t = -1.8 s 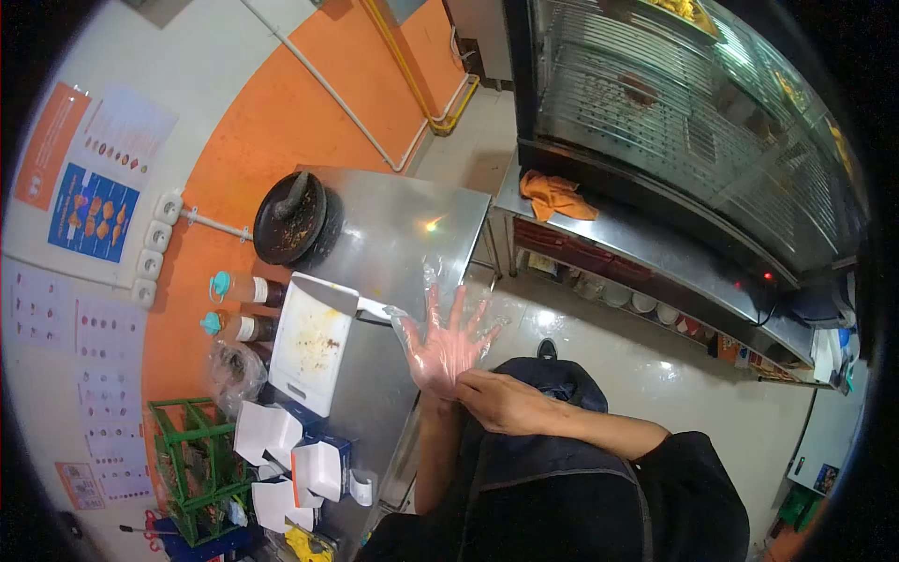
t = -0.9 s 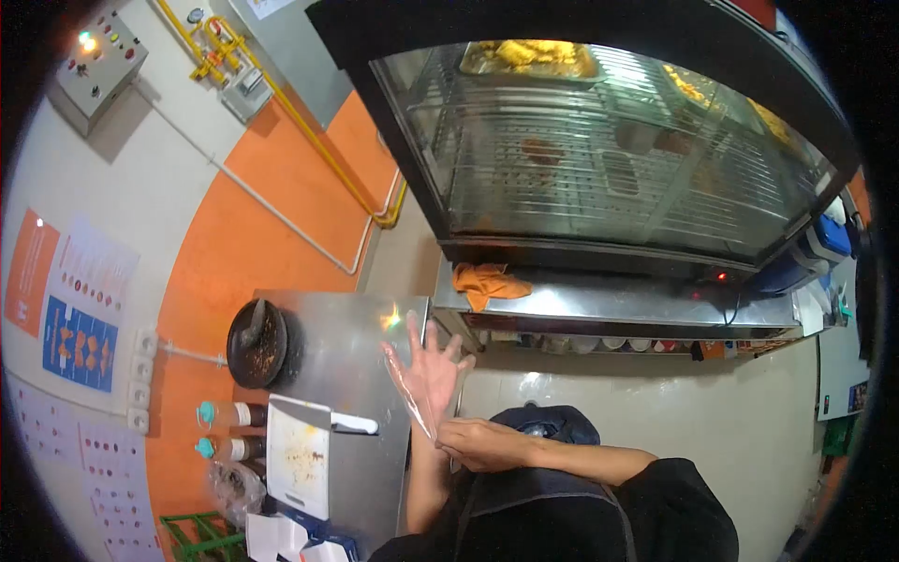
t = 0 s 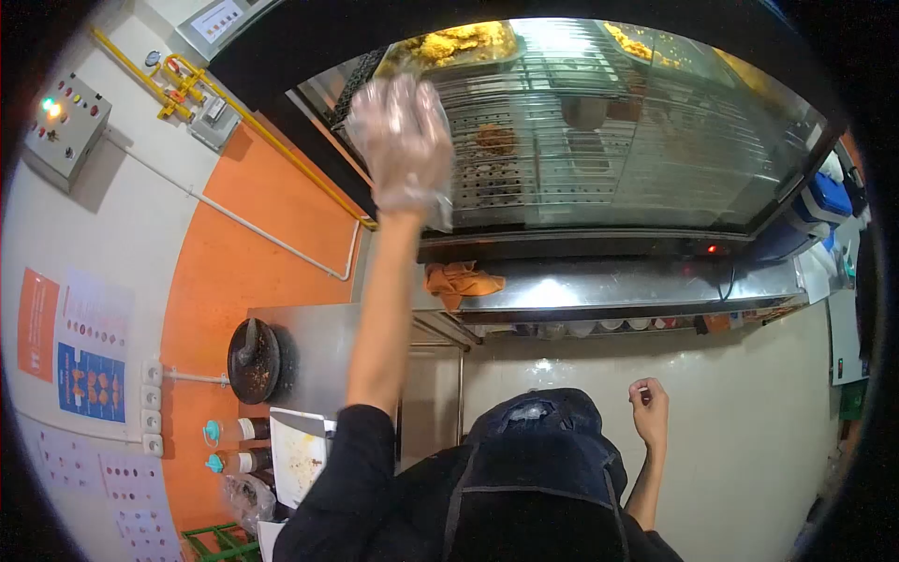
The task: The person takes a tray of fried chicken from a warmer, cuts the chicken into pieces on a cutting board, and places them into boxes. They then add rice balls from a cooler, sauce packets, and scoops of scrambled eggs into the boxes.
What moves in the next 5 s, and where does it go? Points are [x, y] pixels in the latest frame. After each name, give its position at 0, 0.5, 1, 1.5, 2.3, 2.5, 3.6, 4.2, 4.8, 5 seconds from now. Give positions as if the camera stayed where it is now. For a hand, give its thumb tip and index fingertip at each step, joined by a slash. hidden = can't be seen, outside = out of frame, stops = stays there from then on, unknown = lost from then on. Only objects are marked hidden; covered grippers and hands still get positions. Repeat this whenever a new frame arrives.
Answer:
metal tray of fried chicken: [452, 48] [470, 68] [474, 132] [443, 207] [339, 375] [332, 375] [333, 364] stops
large knife with white handle: [309, 421] [309, 421] [309, 421] [309, 421] [309, 421] [309, 421] [307, 422] [319, 429] [302, 435] [268, 459]
white cutting board: [298, 458] [298, 458] [298, 458] [298, 458] [298, 458] [298, 458] [297, 465] [316, 462] [322, 464] [333, 465]
round fried chicken cutlet: hidden hidden hidden [393, 206] [338, 366] stops
left hand: [428, 100]/[412, 79] [458, 134]/[457, 123] [505, 270]/[513, 226] [526, 352]/[535, 313] [338, 392]/[319, 374] [334, 386]/[321, 380] [304, 485]/[296, 499] [322, 485]/[311, 498] [328, 489]/[314, 500] [339, 493]/[322, 502]
right hand: [633, 385]/[634, 388] [622, 326]/[617, 326] [576, 224]/[561, 217] [577, 277]/[574, 251] [388, 370]/[385, 358] [372, 368]/[371, 358] [344, 433]/[333, 415] [355, 446]/[354, 431] [348, 445]/[338, 431] [296, 453]/[282, 446]

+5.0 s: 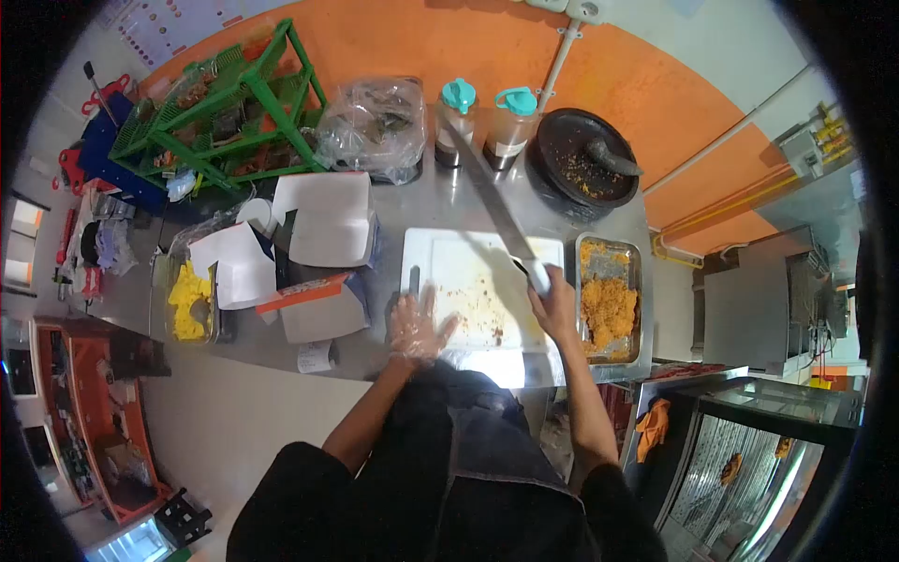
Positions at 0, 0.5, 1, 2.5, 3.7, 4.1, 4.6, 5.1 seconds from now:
large knife with white handle: [500, 214] [503, 214] [701, 364] [494, 271] [492, 285] [489, 285] [502, 269] [495, 280]
left hand: [454, 316]/[426, 281] [457, 323]/[437, 291] [573, 306]/[562, 271] [457, 236]/[447, 222] [516, 221]/[508, 218] [514, 223]/[507, 215] [529, 215]/[520, 217] [515, 223]/[505, 222]
right hand: [531, 282]/[543, 263] [541, 288]/[550, 268] [640, 405]/[653, 409] [518, 336]/[527, 318] [514, 335]/[523, 328] [507, 336]/[519, 332] [533, 324]/[542, 312] [526, 325]/[534, 322]

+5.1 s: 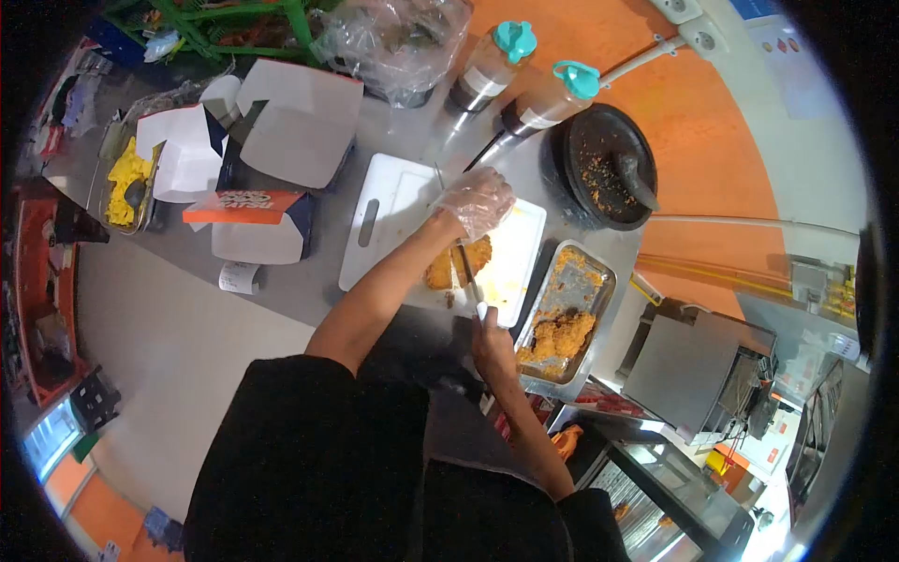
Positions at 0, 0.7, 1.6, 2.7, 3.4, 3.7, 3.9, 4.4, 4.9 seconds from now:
large knife with white handle: [461, 253] [480, 245] [446, 253] stops
left hand: [509, 203]/[498, 196] [527, 206]/[519, 196] [504, 208]/[497, 199] [513, 211]/[502, 204] [505, 211]/[498, 205] [509, 202]/[504, 191] [509, 204]/[504, 193] [500, 202]/[493, 194] [501, 206]/[491, 197]
right hand: [476, 314]/[485, 313] [494, 314]/[505, 306] [449, 328]/[464, 318] [443, 326]/[459, 321] [439, 319]/[451, 318] [444, 316]/[456, 319] [433, 325]/[447, 325] [436, 322]/[448, 323] [437, 318]/[450, 317]

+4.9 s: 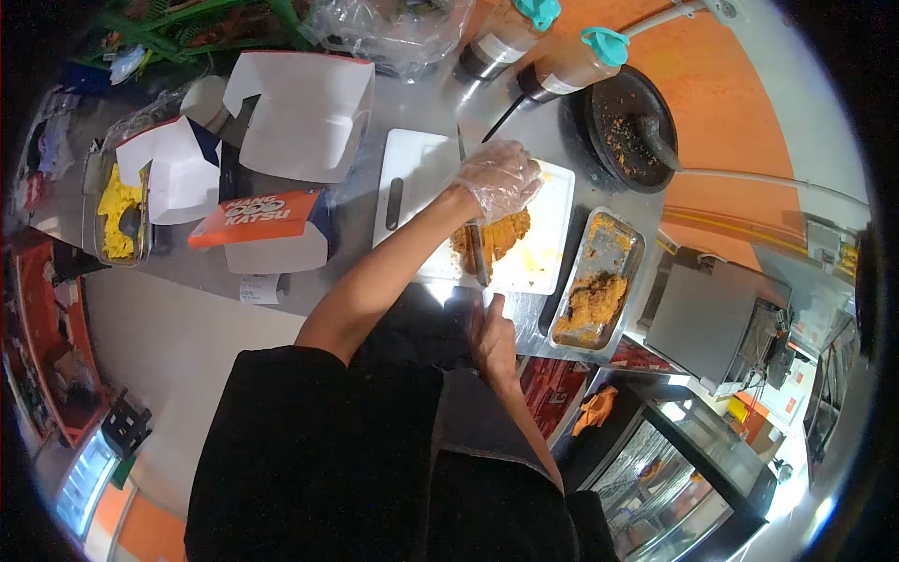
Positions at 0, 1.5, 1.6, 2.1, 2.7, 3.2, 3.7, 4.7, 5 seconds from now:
large knife with white handle: [475, 232] [589, 265] [589, 264] [593, 269] [585, 243] [581, 243] [575, 238] [490, 248] [463, 246]
round fried chicken cutlet: [489, 236] [506, 235] [506, 235] [490, 234] [488, 235] [485, 231] [404, 229] [428, 217] [424, 216]
left hand: [536, 181]/[522, 172] [500, 262]/[499, 216] [495, 259]/[497, 215] [469, 241]/[459, 205] [462, 247]/[466, 216] [449, 236]/[456, 209] [398, 245]/[394, 223] [429, 228]/[426, 212] [424, 225]/[422, 205]
right hand: [478, 303]/[490, 299] [570, 334]/[570, 327] [570, 333]/[570, 328] [576, 330]/[579, 315] [564, 313]/[574, 295] [560, 310]/[560, 302] [556, 314]/[554, 309] [521, 326]/[530, 303] [497, 321]/[507, 301]

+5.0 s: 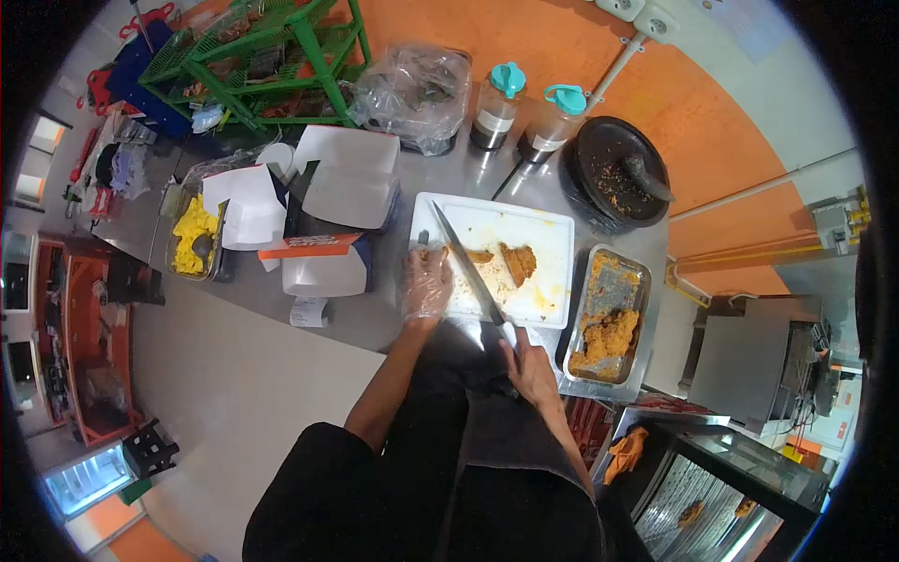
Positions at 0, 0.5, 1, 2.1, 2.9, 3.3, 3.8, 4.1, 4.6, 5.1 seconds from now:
large knife with white handle: [473, 277] [492, 279] [531, 277] [567, 274] [597, 296] [624, 317] [616, 288] [605, 286] [583, 273] [589, 310]
round fried chicken cutlet: [444, 257] [432, 261] [431, 266] hidden [368, 274] stops
takeaway box with orange lid: [323, 263] [323, 263] [323, 263] [323, 263] [323, 263] [323, 263] [323, 263] [323, 263] [323, 263] [341, 255]
left hand: [443, 263]/[441, 247] [453, 269]/[448, 245] [444, 268]/[441, 255] [359, 256]/[352, 247] [536, 264]/[501, 232] [535, 259]/[515, 232] [526, 263]/[522, 252] [529, 280]/[530, 261] [365, 257]/[352, 244] [388, 281]/[378, 273]
right hand: [505, 340]/[515, 324] [512, 340]/[523, 328] [542, 349]/[543, 344] [564, 349]/[567, 345] [587, 371]/[592, 363] [604, 388]/[613, 375] [604, 366]/[606, 354] [590, 365]/[601, 353] [569, 360]/[587, 345] [569, 383]/[575, 381]

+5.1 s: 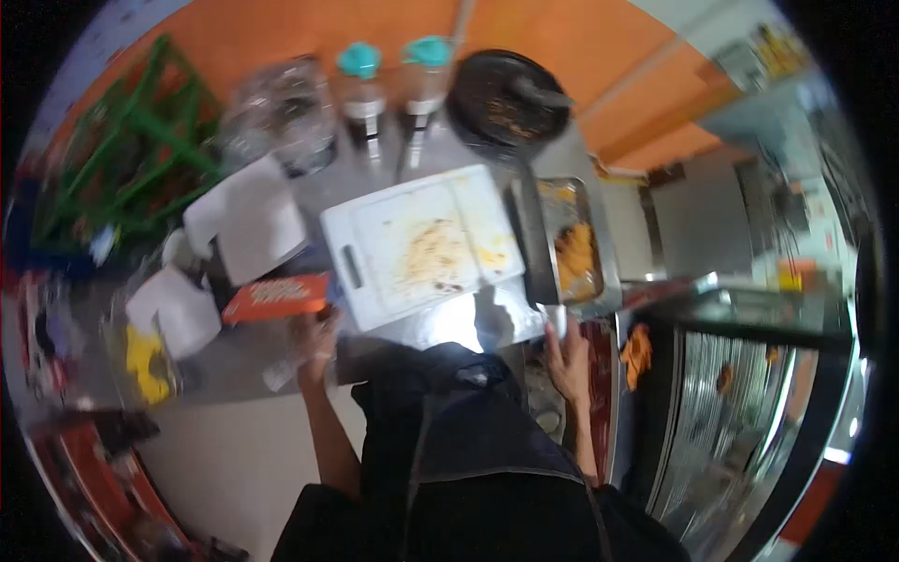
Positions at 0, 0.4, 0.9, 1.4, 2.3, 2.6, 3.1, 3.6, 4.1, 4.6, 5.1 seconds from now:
large knife with white handle: [537, 246] [619, 269] [644, 256] [568, 228] [435, 237] [434, 242] [439, 240] [438, 240] [457, 218] [456, 218] [430, 237]
oblong fried chicken cutlet: [576, 247] [576, 247] [581, 241] [487, 236] [444, 243] stops
left hand: [335, 311]/[323, 307] [356, 319]/[333, 308] [597, 261]/[582, 217] [492, 256]/[488, 212] [455, 179]/[447, 179] [454, 174]/[445, 173] [464, 168]/[456, 161] [460, 169]/[448, 167] [487, 155]/[476, 154] [484, 159]/[473, 161] [457, 172]/[445, 174]
right hand: [551, 325]/[555, 318] [612, 330]/[611, 331] [641, 317]/[639, 312] [590, 296]/[589, 284] [470, 293]/[479, 288] [467, 295]/[476, 287] [469, 290]/[481, 285] [470, 285]/[480, 280] [483, 270]/[495, 267] [484, 266]/[495, 265] [463, 285]/[474, 281]

